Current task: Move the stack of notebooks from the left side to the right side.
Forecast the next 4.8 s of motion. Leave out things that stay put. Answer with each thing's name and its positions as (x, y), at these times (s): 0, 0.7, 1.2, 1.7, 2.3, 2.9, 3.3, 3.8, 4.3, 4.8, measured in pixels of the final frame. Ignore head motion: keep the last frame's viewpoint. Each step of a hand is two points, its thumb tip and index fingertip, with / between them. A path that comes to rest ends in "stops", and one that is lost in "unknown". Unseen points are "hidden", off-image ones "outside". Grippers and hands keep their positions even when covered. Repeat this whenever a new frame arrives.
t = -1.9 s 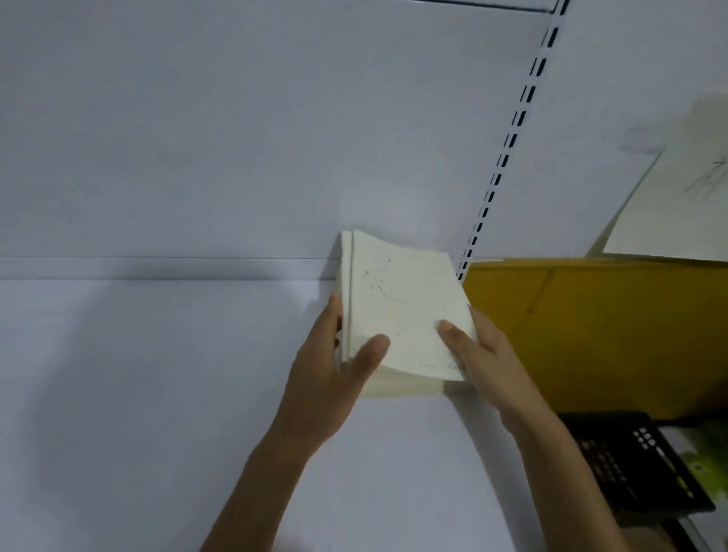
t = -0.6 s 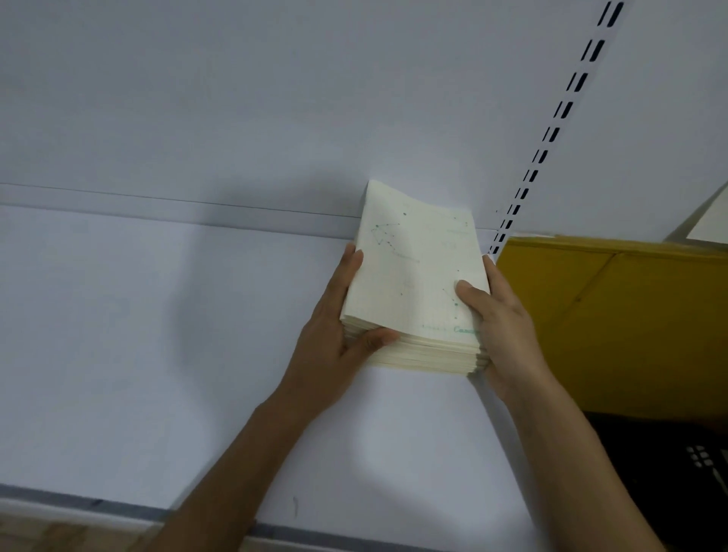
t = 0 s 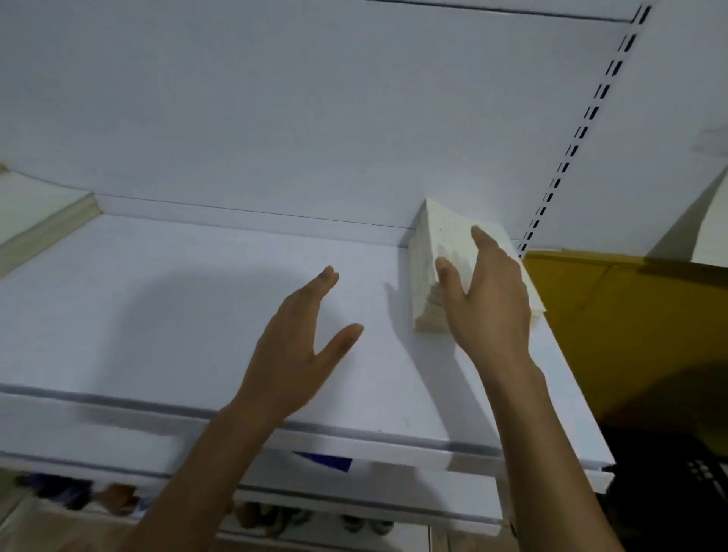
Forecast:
cream constellation notebooks: (32, 203) (32, 203) (32, 203) (32, 203) (36, 250) outside outside outside outside (42, 334)
left hand: (359, 328)/(337, 268) outside outside outside outside outside outside outside outside outside
right hand: (444, 258)/(477, 227) outside outside outside outside outside outside outside outside outside

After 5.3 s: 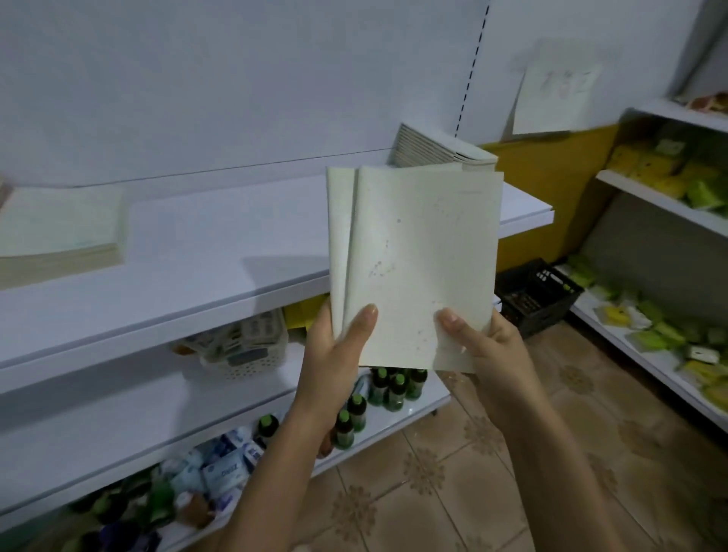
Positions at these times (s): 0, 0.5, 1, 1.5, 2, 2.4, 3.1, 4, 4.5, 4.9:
cream constellation notebooks: (417, 267) (470, 190) (497, 153) (463, 141) (443, 150) (444, 149) (445, 146) (436, 132) (436, 132) hidden
left hand: (375, 309)/(370, 290) (440, 200)/(435, 193) (493, 152)/(478, 148) (495, 147)/(449, 129) (479, 151)/(450, 124) (470, 151)/(446, 125) (480, 150)/(446, 123) (454, 165)/(427, 133) (340, 311)/(291, 276) (229, 384)/(162, 358)
right hand: (443, 312)/(441, 295) (490, 211)/(488, 206) (519, 157)/(526, 149) (491, 140)/(492, 131) (470, 144)/(462, 138) (490, 124)/(471, 131) (484, 153)/(471, 139) (471, 154)/(467, 128) (354, 289)/(332, 244) (230, 351)/(208, 301)

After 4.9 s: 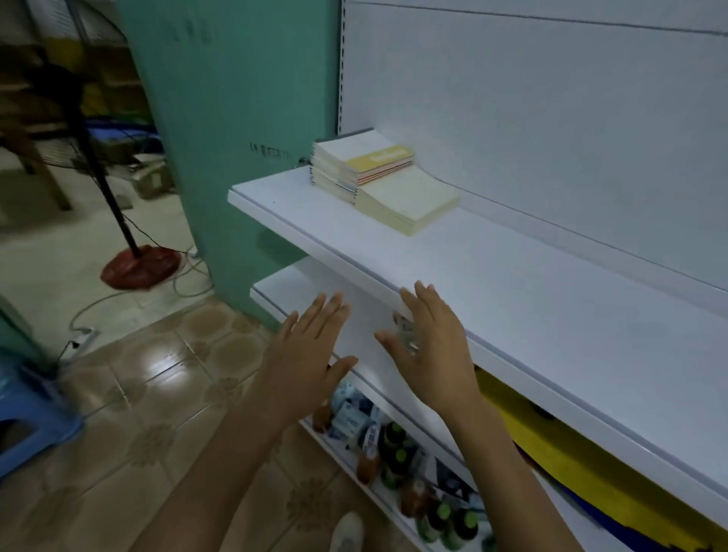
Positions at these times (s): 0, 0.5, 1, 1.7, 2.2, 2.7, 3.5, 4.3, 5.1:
cream constellation notebooks: (409, 191) (409, 191) (415, 198) (378, 192) (339, 161) (343, 166) (346, 168) (388, 259) outside
left hand: (357, 350)/(347, 296) (340, 233)/(336, 198) (350, 200)/(355, 201) (330, 188)/(339, 185) (297, 162)/(299, 172) (302, 166)/(308, 170) (310, 179)/(314, 164) (310, 261)/(331, 240) outside/(591, 523)
right hand: (378, 332)/(405, 292) (366, 197)/(391, 176) (384, 186)/(410, 190) (355, 186)/(379, 178) (357, 210)/(386, 195) (383, 161)/(376, 159) (298, 190)/(317, 178) (375, 284)/(392, 276) outside

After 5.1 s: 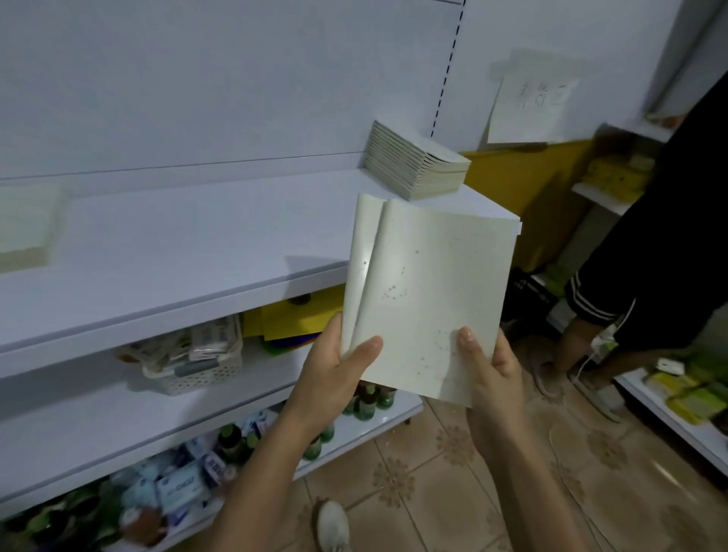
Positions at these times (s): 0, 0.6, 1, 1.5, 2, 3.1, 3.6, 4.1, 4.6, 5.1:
cream constellation notebooks: (432, 296) (487, 177) (484, 138) (453, 129) (438, 132) (422, 146) (415, 149) (430, 140) (454, 119) hidden
left hand: (384, 337)/(379, 312) (456, 182)/(441, 158) (461, 144)/(448, 120) (439, 134)/(418, 121) (449, 154)/(406, 126) unknown
right hand: (465, 331)/(462, 311) (509, 198)/(510, 189) (503, 158)/(501, 156) (461, 140)/(458, 135) (439, 144)/(430, 140) (436, 136)/(419, 148) (430, 139)/(414, 151) (436, 139)/(421, 147) (439, 117)/(432, 106) (328, 260)/(306, 218)

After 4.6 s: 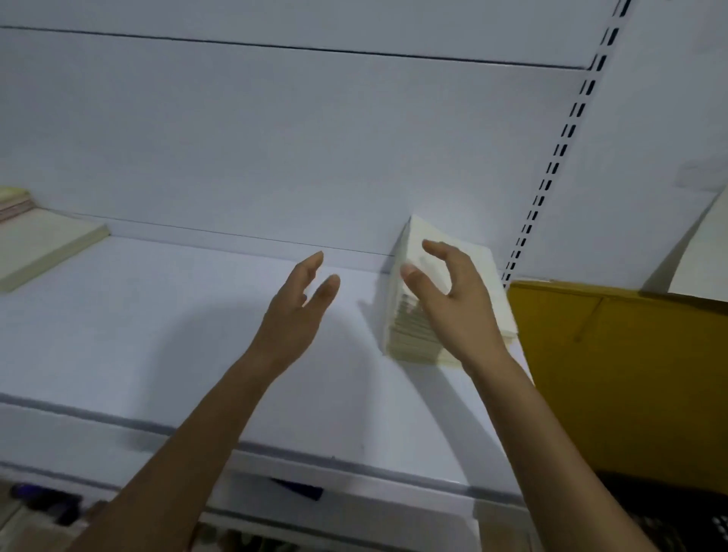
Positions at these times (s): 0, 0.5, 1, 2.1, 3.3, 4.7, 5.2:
cream constellation notebooks: (43, 239) (43, 239) (43, 239) (43, 239) outside outside (27, 253)
left hand: (334, 277)/(324, 249) outside outside outside outside outside outside
right hand: (411, 261)/(425, 235) outside/(29, 378) outside outside outside outside outside

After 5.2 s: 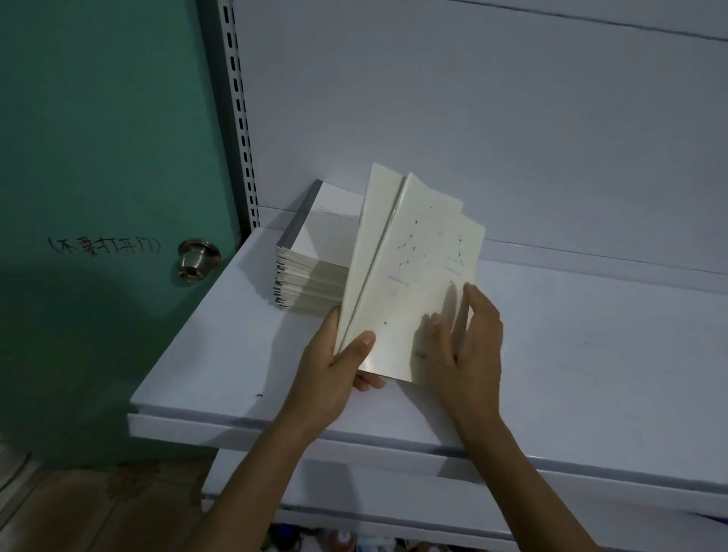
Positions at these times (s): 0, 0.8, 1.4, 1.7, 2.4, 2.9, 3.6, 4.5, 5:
cream constellation notebooks: (409, 279) (556, 258) outside outside outside outside outside outside outside
left hand: (374, 331)/(373, 311) (494, 359)/(490, 316) unknown
right hand: (433, 315)/(462, 286) (634, 341)/(624, 325) unknown

